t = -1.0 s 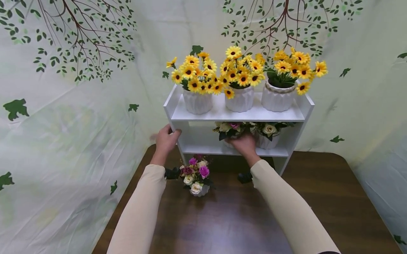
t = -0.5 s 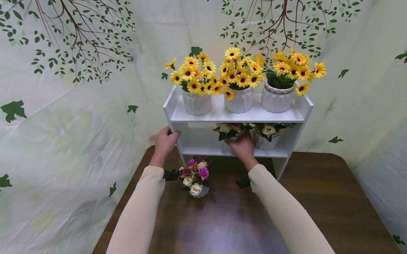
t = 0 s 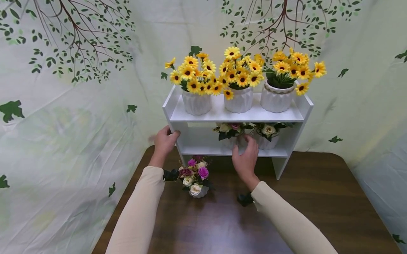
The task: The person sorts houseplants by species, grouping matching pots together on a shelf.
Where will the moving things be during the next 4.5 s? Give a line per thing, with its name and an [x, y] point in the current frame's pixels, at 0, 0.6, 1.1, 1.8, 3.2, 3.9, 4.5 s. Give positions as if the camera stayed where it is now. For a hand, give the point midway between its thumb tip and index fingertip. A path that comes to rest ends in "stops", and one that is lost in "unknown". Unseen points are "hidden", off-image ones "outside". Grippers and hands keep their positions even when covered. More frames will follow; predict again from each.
white pot of magenta and cream roses: [196, 179] [196, 179] [196, 179] [203, 178] [207, 145] [194, 139] [196, 138]
left hand: [172, 129] [172, 130] [173, 129] [172, 130] [172, 132] [168, 136] [172, 134]
right hand: [232, 141] [216, 178] [195, 185] [200, 181] [204, 153] [190, 142] [192, 140]

